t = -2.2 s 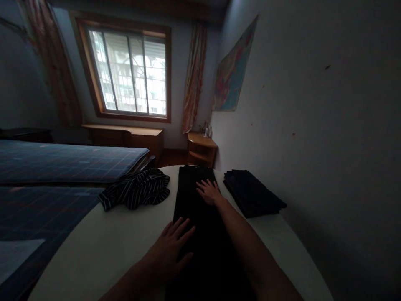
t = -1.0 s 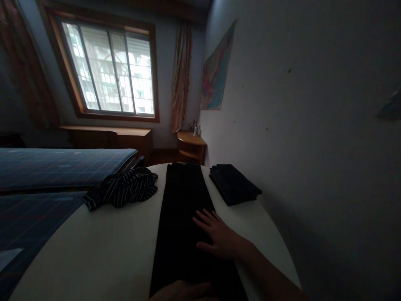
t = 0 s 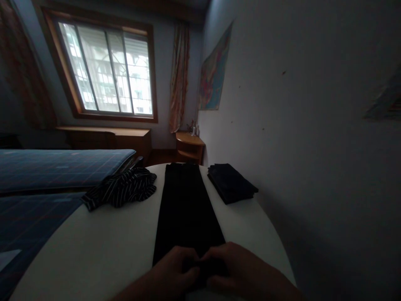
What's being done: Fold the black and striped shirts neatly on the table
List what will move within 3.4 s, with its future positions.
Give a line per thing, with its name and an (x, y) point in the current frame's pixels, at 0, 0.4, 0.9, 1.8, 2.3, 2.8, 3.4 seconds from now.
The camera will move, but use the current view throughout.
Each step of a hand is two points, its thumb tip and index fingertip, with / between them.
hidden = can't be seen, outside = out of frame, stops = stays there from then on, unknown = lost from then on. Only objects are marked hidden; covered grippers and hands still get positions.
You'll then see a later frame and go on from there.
black shirt: (187, 216) (186, 213) (187, 209) (186, 208) (185, 211) (185, 224) (186, 223)
left hand: (197, 270)/(201, 267) (193, 263)/(194, 237) (172, 251)/(181, 219) (164, 216)/(164, 203) (167, 218)/(167, 210) (164, 249)/(167, 238) (161, 229)/(163, 226)
right hand: (212, 288)/(200, 270) (201, 247)/(199, 244) (197, 222)/(196, 221) (195, 249)/(193, 232) (192, 262)/(195, 261) (204, 250)/(200, 238) (211, 231)/(208, 226)

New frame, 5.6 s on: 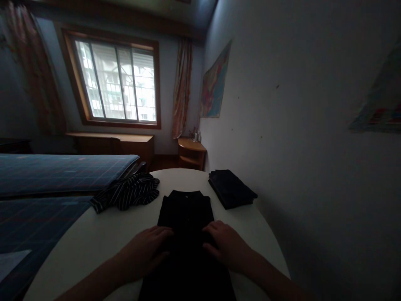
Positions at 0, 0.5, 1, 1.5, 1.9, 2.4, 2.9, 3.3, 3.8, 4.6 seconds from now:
black shirt: (187, 242) (188, 239) (189, 232) (187, 234) (187, 234) (186, 234) (187, 235) (187, 236) (186, 238) (186, 244)
left hand: (165, 254)/(176, 238) (166, 247)/(170, 244) (175, 198)/(177, 197) (171, 199)/(170, 191) (170, 195)/(166, 187) (169, 202)/(165, 194) (151, 266)/(149, 235) (151, 276)/(154, 248) (151, 270)/(154, 252) (177, 259)/(183, 233)
right hand: (206, 247)/(202, 235) (202, 245)/(205, 237) (202, 196)/(202, 196) (203, 196)/(199, 190) (203, 193)/(202, 185) (200, 201)/(199, 193) (209, 251)/(207, 229) (222, 279)/(217, 255) (222, 281)/(217, 272) (191, 267)/(188, 235)

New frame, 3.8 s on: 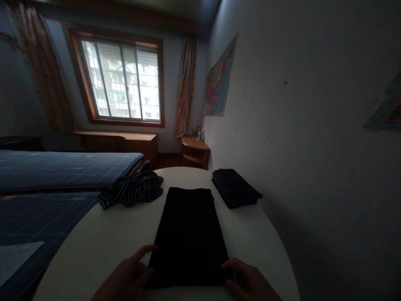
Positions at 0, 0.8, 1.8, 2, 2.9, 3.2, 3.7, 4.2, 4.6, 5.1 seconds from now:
black shirt: (190, 236) (190, 242) (191, 240) (191, 239) (191, 238) (192, 234) (192, 251) (192, 258) (192, 261) (191, 264)
left hand: (155, 266)/(158, 248) (180, 256)/(187, 231) (176, 204)/(173, 195) (176, 202)/(175, 191) (174, 198)/(178, 194) (175, 193)/(178, 189) (169, 224)/(176, 216) (154, 265)/(179, 260) (164, 278)/(177, 277) outside/(172, 300)
right hand: (225, 280)/(220, 270) (194, 264)/(192, 233) (202, 205)/(204, 197) (203, 204)/(204, 195) (204, 200)/(201, 195) (206, 194)/(202, 187) (221, 223)/(209, 212) (235, 269)/(208, 243) (226, 274)/(208, 264) (219, 293)/(211, 274)

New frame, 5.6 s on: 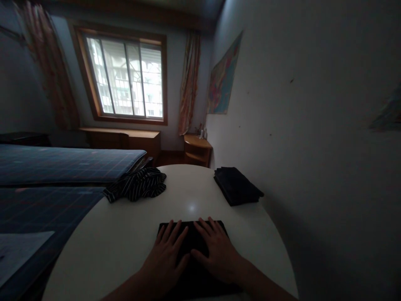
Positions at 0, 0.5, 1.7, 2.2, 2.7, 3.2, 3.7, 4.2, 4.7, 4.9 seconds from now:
black shirt: (192, 255) (193, 258) (201, 221) (204, 227) (205, 222) (212, 198) (220, 179) (237, 181) stops
left hand: (188, 254)/(189, 227) (193, 292)/(194, 242) (182, 217)/(183, 203) (178, 215)/(178, 201) (175, 210)/(174, 200) (175, 212)/(173, 201) stops
right hand: (191, 252)/(194, 223) (198, 283)/(189, 238) (197, 205)/(204, 195) (206, 207)/(210, 211) (210, 202)/(209, 202) (215, 183)/(213, 177) (220, 164)/(217, 159) (241, 171)/(240, 167) (245, 175)/(250, 174) (246, 176)/(249, 176)

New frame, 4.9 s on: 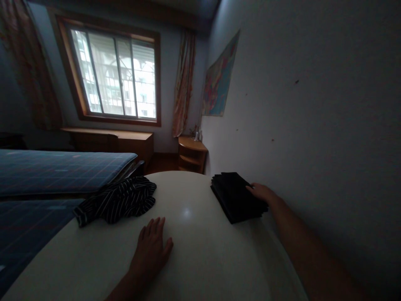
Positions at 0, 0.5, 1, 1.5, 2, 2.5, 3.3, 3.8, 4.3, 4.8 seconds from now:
black shirt with white stripes: (118, 200) (118, 200) (118, 200) (118, 200) (138, 200) (166, 218) (171, 229) (175, 240) (166, 261) (167, 271)
left hand: (167, 238)/(163, 220) (169, 237)/(164, 220) (168, 236)/(163, 220) (147, 213)/(139, 196) (131, 215)/(133, 208) (161, 234)/(165, 216) (165, 243)/(173, 213) (170, 247)/(176, 216) (170, 258)/(178, 254) (167, 246)/(175, 222)
right hand: (246, 186)/(249, 185) (225, 184)/(231, 180) (205, 202)/(206, 195) (195, 223)/(199, 211) (195, 223)/(199, 211) (201, 214)/(197, 205) (196, 230)/(195, 217) (218, 206)/(209, 203) (190, 266)/(184, 234) (202, 232)/(200, 211)

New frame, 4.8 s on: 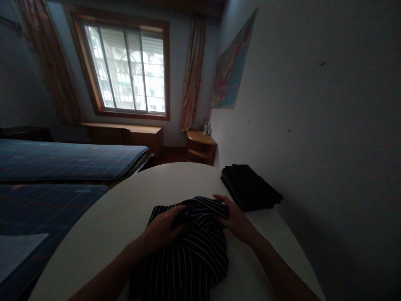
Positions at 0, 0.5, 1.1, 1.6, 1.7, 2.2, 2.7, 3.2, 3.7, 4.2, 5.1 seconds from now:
black shirt with white stripes: (183, 247) (173, 240) (187, 235) (189, 221) (186, 222) (189, 219) (187, 202) (184, 202) (187, 204) (185, 198) (186, 205)
left hand: (182, 226)/(188, 206) (164, 194)/(161, 183) (174, 223)/(181, 203) (136, 193)/(142, 188) (129, 193)/(135, 184) (179, 238)/(185, 236) (145, 193)/(146, 189) (164, 222)/(170, 219) (137, 192)/(139, 186) (162, 215)/(164, 217) (166, 220)/(173, 219)
right hand: (214, 216)/(212, 197) (192, 248)/(189, 230) (212, 213)/(218, 197) (235, 193)/(236, 188) (231, 195)/(235, 187) (225, 210)/(224, 191) (235, 197)/(237, 183) (223, 215)/(213, 208) (235, 198)/(229, 192) (215, 212)/(213, 208) (217, 227)/(213, 220)

